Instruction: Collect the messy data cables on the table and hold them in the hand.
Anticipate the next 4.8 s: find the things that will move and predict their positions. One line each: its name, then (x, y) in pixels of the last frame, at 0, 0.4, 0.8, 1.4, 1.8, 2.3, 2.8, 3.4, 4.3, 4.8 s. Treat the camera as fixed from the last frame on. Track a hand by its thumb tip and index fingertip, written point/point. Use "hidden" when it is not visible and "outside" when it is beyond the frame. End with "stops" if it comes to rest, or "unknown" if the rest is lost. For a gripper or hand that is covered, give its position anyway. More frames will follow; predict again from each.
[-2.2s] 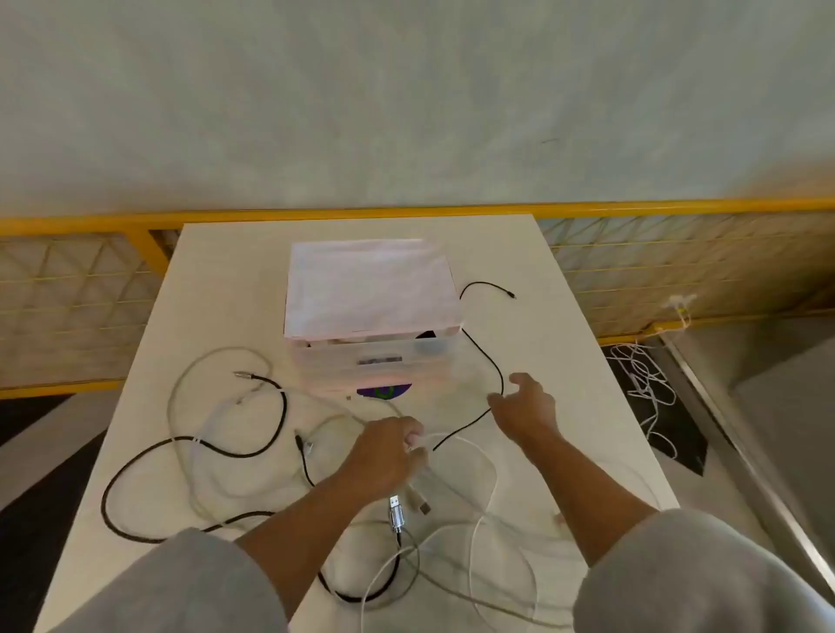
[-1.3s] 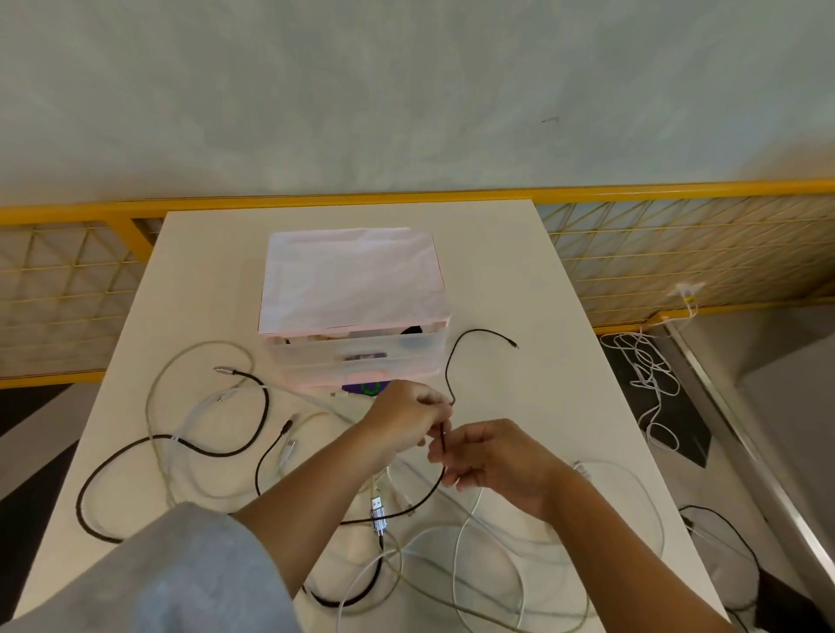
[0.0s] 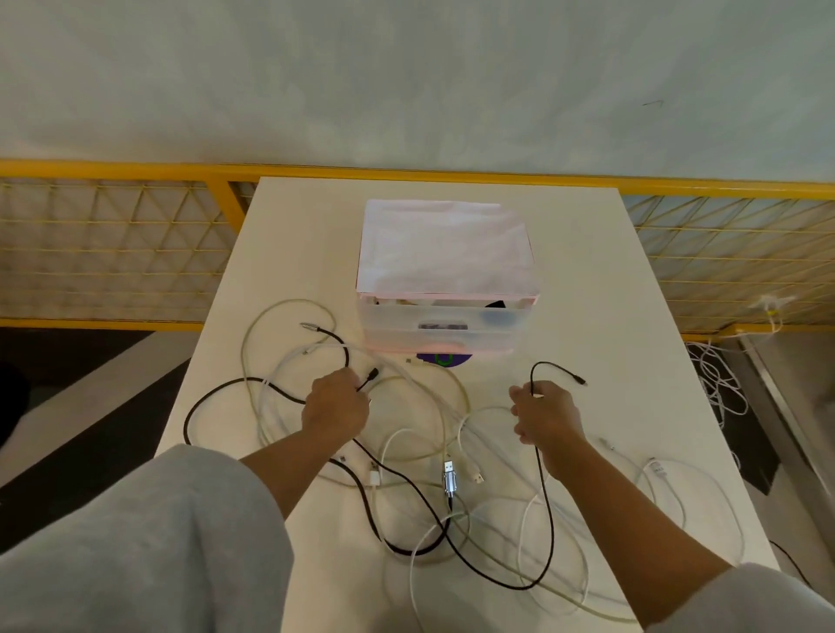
bunch of black and white data cables: (424, 483) (417, 486) (416, 486) (421, 492) (437, 483) (451, 488) (472, 485) (477, 480) (468, 469) (473, 456)
left hand: (356, 392)/(355, 387) (348, 385)/(360, 385) (353, 376)/(366, 382) (375, 387)/(385, 403) (406, 388)/(420, 394) (449, 385)/(460, 392) (447, 475)/(432, 489) (450, 478)/(434, 480) (454, 389)/(451, 394) (430, 425)/(416, 429)
right hand: (515, 385)/(519, 388) (516, 380)/(524, 362) (467, 439)/(443, 436) (473, 433)/(473, 424) (469, 366)/(466, 385) (433, 419)/(427, 431) (524, 389)/(504, 399) (496, 403)/(489, 407) (479, 391)/(461, 394) (486, 389)/(468, 400)

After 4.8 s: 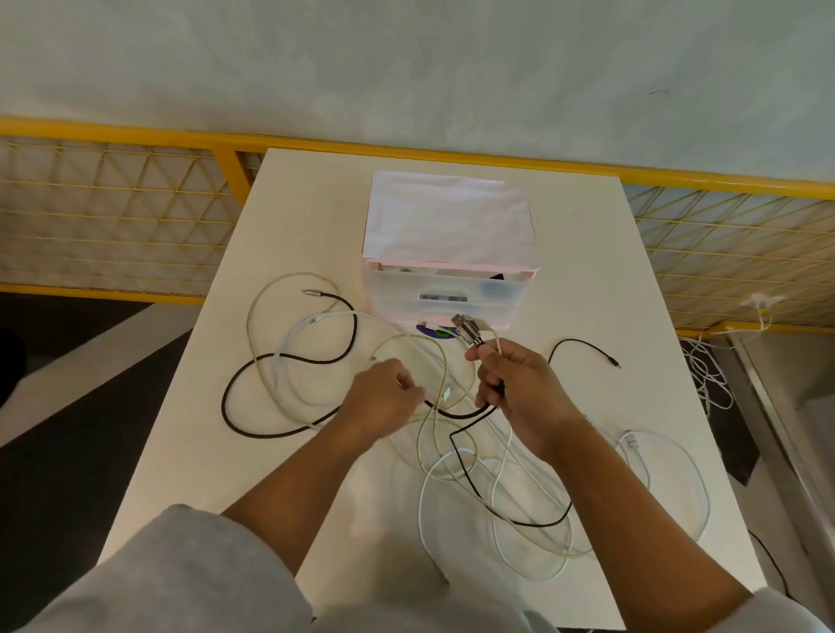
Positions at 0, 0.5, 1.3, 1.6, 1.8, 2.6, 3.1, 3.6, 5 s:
left hand: (428, 386)/(414, 390) (414, 394)/(421, 416) (442, 347)/(461, 363) (405, 357)/(410, 366) (346, 369)/(343, 365) (347, 421)/(336, 428) (375, 389)/(381, 380) (411, 412)/(406, 407) (489, 343)/(502, 353)
right hand: (484, 353)/(465, 362) (505, 353)/(488, 360) (445, 368)/(435, 375) (451, 358)/(441, 371) (456, 356)/(449, 369) (470, 344)/(456, 354) (468, 350)/(454, 361) (473, 348)/(463, 358) (601, 480)/(615, 483)

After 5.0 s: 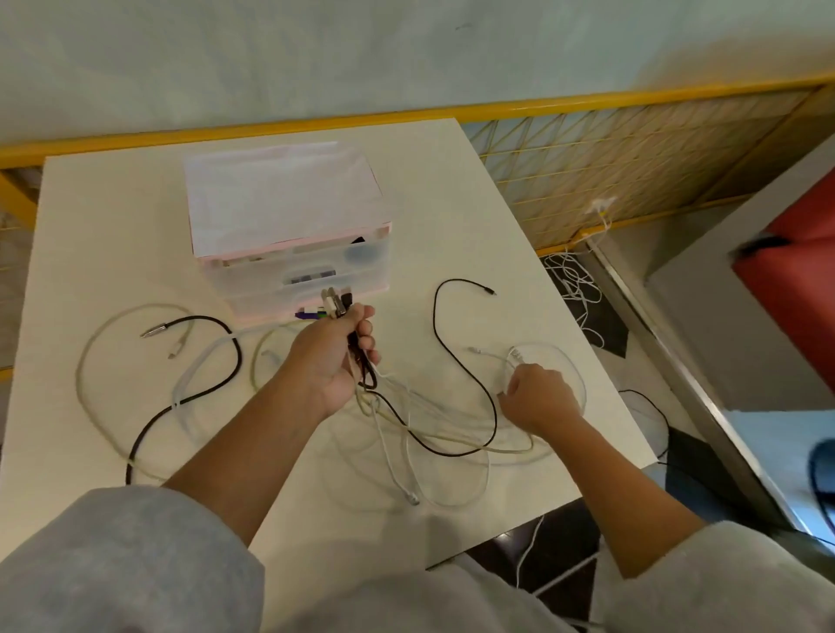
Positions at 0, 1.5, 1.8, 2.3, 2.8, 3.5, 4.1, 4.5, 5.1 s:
bunch of black and white data cables: (376, 392) (366, 395) (357, 382) (355, 381) (337, 373) (337, 366) (372, 380) (353, 378) (342, 362)
left hand: (362, 308)/(375, 314) (374, 317)/(367, 332) (328, 288)/(334, 308) (318, 285)/(328, 304) (281, 280)/(296, 294) (258, 278)/(274, 292) (405, 319)/(398, 335) (364, 297)/(354, 312) (334, 217)/(354, 257)
right hand: (502, 397)/(514, 395) (466, 317)/(461, 315) (513, 332)/(493, 312) (487, 318)/(484, 296) (466, 267)/(459, 270) (486, 301)/(483, 298) (425, 295)/(420, 289) (454, 293)/(443, 288) (359, 272)/(358, 257)

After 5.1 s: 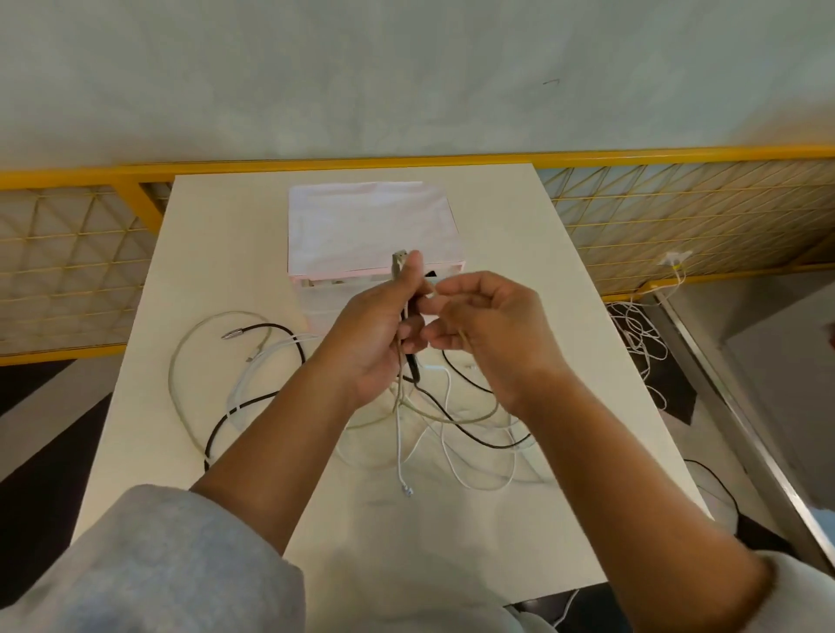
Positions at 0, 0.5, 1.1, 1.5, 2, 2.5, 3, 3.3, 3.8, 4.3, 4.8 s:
bunch of black and white data cables: (411, 392) (382, 384) (370, 385) (378, 390) (393, 391) (395, 379) (401, 400) (396, 396) (393, 393) (394, 392) (385, 396)
left hand: (424, 257)/(435, 295) (359, 277)/(366, 302) (333, 271)/(345, 300) (344, 256)/(355, 294) (401, 280)/(398, 303) (379, 282)/(373, 320) (377, 311)/(393, 330) (365, 316)/(385, 317) (347, 317)/(355, 313) (361, 294)/(369, 312) (394, 285)/(411, 301)
right hand: (438, 309)/(439, 295) (414, 341)/(418, 334) (407, 447)/(369, 444) (410, 366)/(405, 368) (399, 365)/(418, 394) (371, 380)/(398, 380) (382, 367)/(391, 367) (512, 373)/(518, 364) (533, 383)/(526, 383) (478, 295)/(457, 301) (368, 319)/(384, 287)

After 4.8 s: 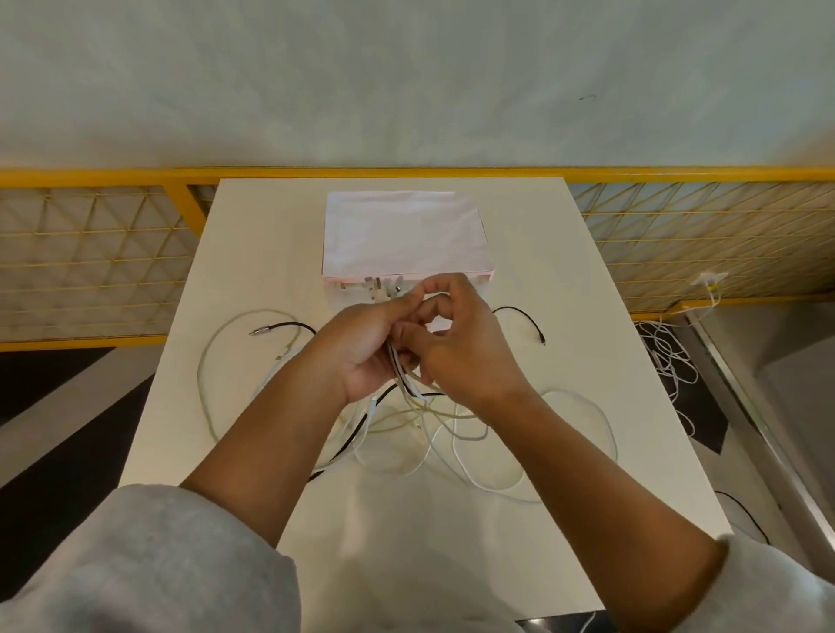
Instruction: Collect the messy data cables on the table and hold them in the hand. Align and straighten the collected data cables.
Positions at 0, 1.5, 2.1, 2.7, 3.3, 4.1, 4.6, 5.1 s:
bunch of black and white data cables: (411, 398) (406, 139) (420, 126) (416, 197) (407, 256) (411, 287) (396, 264) (404, 249)
left hand: (426, 292)/(441, 307) outside outside outside/(166, 12) (278, 88)/(259, 137) (306, 74)/(291, 114) (229, 48)/(223, 99) (237, 55)/(226, 102)
right hand: (399, 323)/(416, 292) (448, 236)/(465, 248) (457, 199)/(469, 231) (537, 264)/(546, 272) (559, 242)/(543, 237) (511, 273)/(514, 322) (534, 287)/(540, 274) (567, 226)/(565, 212)

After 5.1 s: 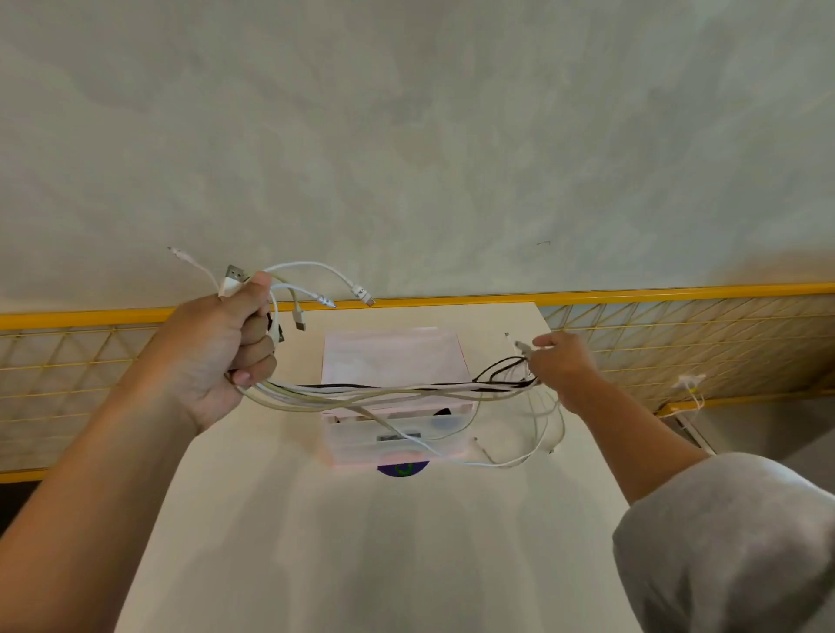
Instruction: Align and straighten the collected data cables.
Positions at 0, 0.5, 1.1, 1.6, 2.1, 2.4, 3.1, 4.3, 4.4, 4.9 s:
bunch of black and white data cables: (391, 394) (389, 437) (385, 428) (383, 440) (384, 449) (385, 436) (377, 395) (389, 397) (389, 418) (406, 470)
left hand: (265, 272)/(255, 308) (250, 276)/(239, 312) (217, 263)/(208, 306) (267, 282)/(263, 320) (261, 286)/(254, 324) (289, 254)/(283, 300) (252, 220)/(250, 263) (292, 285)/(293, 322) (301, 300)/(299, 334) (333, 319)/(334, 356)
right hand: (535, 360)/(532, 346) (541, 432)/(534, 434) (583, 434)/(572, 432) (536, 442)/(535, 432) (573, 428)/(569, 422) (485, 366)/(487, 374) (450, 461)/(455, 468) (546, 373)/(531, 364) (538, 413)/(527, 405) (530, 481)/(507, 451)

